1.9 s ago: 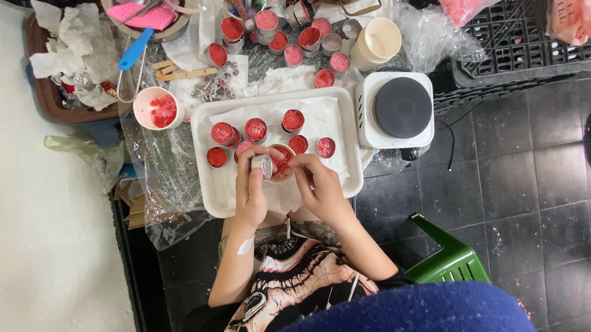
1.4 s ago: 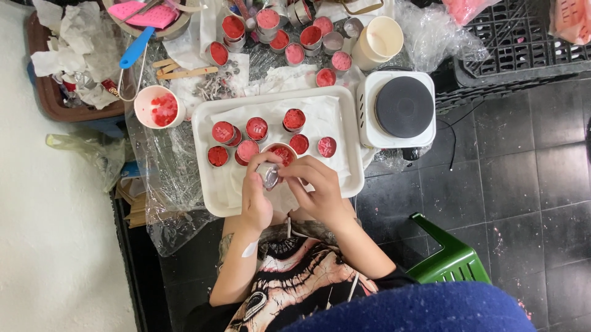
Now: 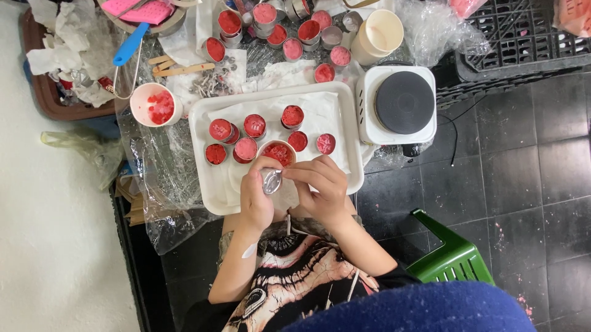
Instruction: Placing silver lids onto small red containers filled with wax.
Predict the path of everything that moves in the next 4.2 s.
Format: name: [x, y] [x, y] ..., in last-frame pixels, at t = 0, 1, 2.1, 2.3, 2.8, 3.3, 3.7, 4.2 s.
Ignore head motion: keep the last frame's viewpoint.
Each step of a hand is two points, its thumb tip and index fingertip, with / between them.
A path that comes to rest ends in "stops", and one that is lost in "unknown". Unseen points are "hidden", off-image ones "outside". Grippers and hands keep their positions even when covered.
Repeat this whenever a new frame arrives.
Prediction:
silver tealight tin with pink wax: [271, 181] [274, 181] [266, 165] [267, 162] [270, 164] [271, 166] [280, 171] [259, 162]
thin small scraping stick: hidden hidden [293, 156] [288, 169] hidden hidden hidden hidden
left hand: [252, 169]/[279, 172] [258, 165]/[283, 174] [280, 177]/[262, 149] [279, 174]/[263, 147] [281, 171]/[267, 147] [281, 168]/[266, 149] [291, 178]/[280, 157] [271, 169]/[251, 148]
right hand: [293, 173]/[287, 170] [291, 174]/[287, 171] [300, 162]/[291, 147] [294, 172]/[292, 166] [295, 171]/[291, 166] [294, 167]/[290, 165] [296, 161]/[291, 159] [303, 161]/[285, 143]

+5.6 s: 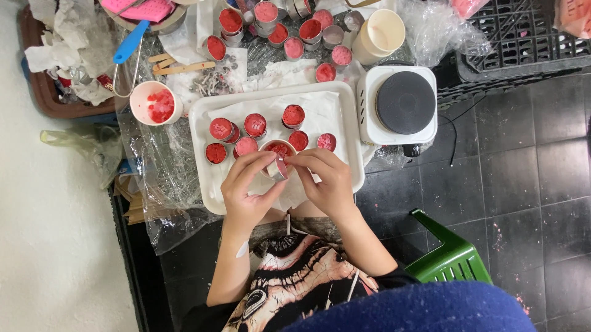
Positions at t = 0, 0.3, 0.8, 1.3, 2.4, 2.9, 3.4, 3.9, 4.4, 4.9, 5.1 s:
silver tealight tin with pink wax: [277, 168] [277, 172] [272, 166] [268, 166] [270, 165] [272, 165] [289, 172] [331, 147] [327, 148] [308, 129] [310, 130]
thin small scraping stick: hidden hidden hidden hidden [291, 167] [292, 160] [312, 182] [344, 164] hidden hidden hidden
tealight tin with red wax: [221, 128] [221, 128] [221, 128] [221, 128] [221, 128] [221, 128] [221, 128] [221, 128] [221, 128] [224, 121] [231, 119]
left hand: [284, 177]/[272, 154] [286, 182]/[273, 155] [273, 179]/[261, 145] [266, 176]/[263, 147] [282, 173]/[266, 151] [281, 172]/[270, 149] [290, 185]/[290, 159] [298, 177]/[287, 151] [253, 177]/[227, 136] [252, 149]/[241, 107] [259, 145]/[247, 102]
right hand: [297, 165]/[289, 158] [297, 166]/[289, 159] [296, 166]/[292, 159] [295, 169]/[294, 167] [286, 170]/[293, 166] [290, 165]/[288, 155] [293, 183]/[295, 153] [329, 162]/[342, 140] [320, 158]/[331, 134] [314, 145]/[308, 106] [319, 140]/[305, 104]

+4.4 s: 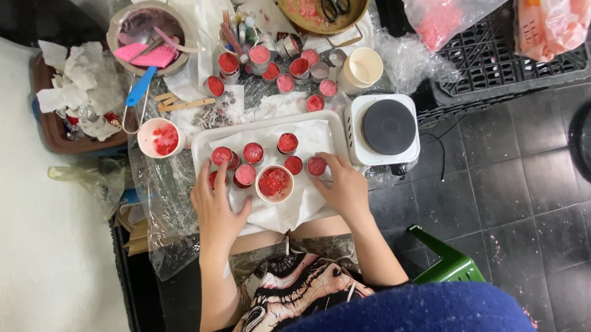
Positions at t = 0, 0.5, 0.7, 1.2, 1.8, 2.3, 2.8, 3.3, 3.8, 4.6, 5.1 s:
silver tealight tin with pink wax: [316, 166] [297, 149] [299, 150] [294, 150] stops
silver tealight tin with pink wax: [260, 54] [260, 54] [260, 54] [272, 49] [278, 87] [306, 131] [291, 166] [272, 188] [264, 185] [264, 183] [269, 187]
thin small scraping stick: hidden hidden hidden [275, 59] [283, 97] [292, 130] [302, 162] [295, 159] [296, 179] [298, 187] [287, 171]
tealight tin with red wax: [287, 142] [276, 142] [278, 144] [272, 151] stops
tealight tin with red wax: [222, 156] [221, 147] [227, 144] [217, 155] stops
tealight tin with pink wax: [245, 173] [238, 164] [243, 160] [231, 168] stops
left hand: [249, 198]/[223, 161] [247, 173]/[235, 134] [254, 168]/[241, 129] [244, 101]/[229, 72] [273, 114]/[265, 77] [257, 109]/[244, 86] [284, 177]/[273, 147] [280, 191]/[269, 168] [265, 187]/[264, 159] [259, 174]/[269, 164] [262, 181]/[273, 167]
right hand: [312, 178]/[320, 154] [305, 165]/[297, 130] [309, 161]/[294, 128] [269, 64]/[276, 35] [273, 99]/[275, 72] [294, 139]/[304, 114] [295, 164]/[292, 149] [294, 172]/[289, 157] [289, 180]/[286, 173] [284, 177]/[279, 170] [288, 173]/[286, 167]

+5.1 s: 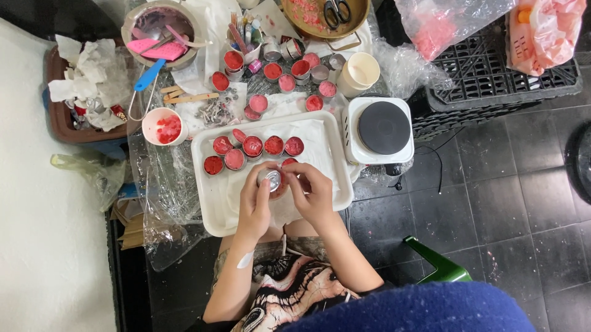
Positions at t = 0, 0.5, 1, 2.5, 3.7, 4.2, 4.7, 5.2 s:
left hand: [264, 179]/[275, 167] [277, 185]/[276, 157] [279, 185]/[274, 159] [283, 181]/[277, 166] [271, 180]/[275, 166] [272, 182]/[265, 159] [267, 184]/[270, 170] [274, 190]/[273, 176]
right hand: [289, 173]/[288, 167] [289, 174]/[288, 166] [286, 175]/[283, 168] [292, 173]/[288, 167] [278, 179]/[280, 165] [281, 178]/[286, 163] [278, 182]/[277, 174] [275, 184]/[274, 179]

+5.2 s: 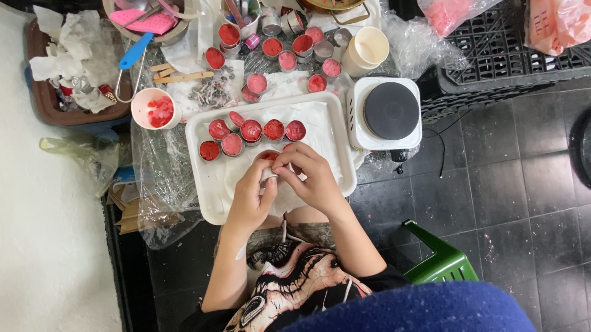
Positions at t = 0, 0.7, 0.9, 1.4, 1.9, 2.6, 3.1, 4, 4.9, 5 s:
left hand: [276, 177]/[276, 162] [265, 174]/[268, 160] [265, 172]/[267, 159] [268, 170]/[266, 156] [271, 169]/[269, 155] [279, 174]/[273, 155] [280, 173]/[272, 153] [283, 175]/[278, 158] [271, 171]/[272, 154] [271, 170]/[272, 154]
right hand: [278, 171]/[277, 166] [286, 166]/[282, 159] [284, 166]/[280, 153] [281, 169]/[281, 162] [281, 170]/[279, 165] [291, 169]/[289, 164] [286, 172]/[283, 166] [286, 170]/[285, 166] stops

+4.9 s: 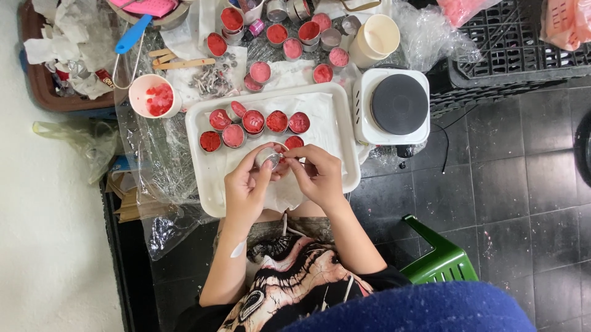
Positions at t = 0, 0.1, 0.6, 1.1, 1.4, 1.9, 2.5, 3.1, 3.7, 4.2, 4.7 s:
silver tealight tin with pink wax: [268, 160] [268, 160] [271, 162] [259, 156] [258, 156] [257, 155] [252, 160] [260, 167] [263, 170] [260, 163] [263, 167]
thin small scraping stick: [289, 157] [289, 157] [289, 162] [289, 158] [292, 162] hidden hidden hidden hidden [297, 172] [297, 174]
left hand: [271, 163]/[272, 144] [272, 161]/[273, 144] [278, 167]/[278, 150] [265, 163]/[265, 143] [264, 162]/[262, 142] [264, 161]/[261, 140] [248, 162]/[252, 149] [250, 161]/[262, 158] [256, 166]/[265, 159] [272, 169]/[264, 152] [275, 172]/[266, 156]
right hand: [289, 160]/[288, 155] [290, 159]/[289, 154] [284, 164]/[284, 159] [289, 160]/[285, 153] [280, 160]/[290, 158] [289, 162]/[277, 149] [285, 160]/[286, 146] [279, 172]/[279, 166] [281, 170]/[280, 163] [287, 167]/[286, 160] [284, 170]/[282, 166]

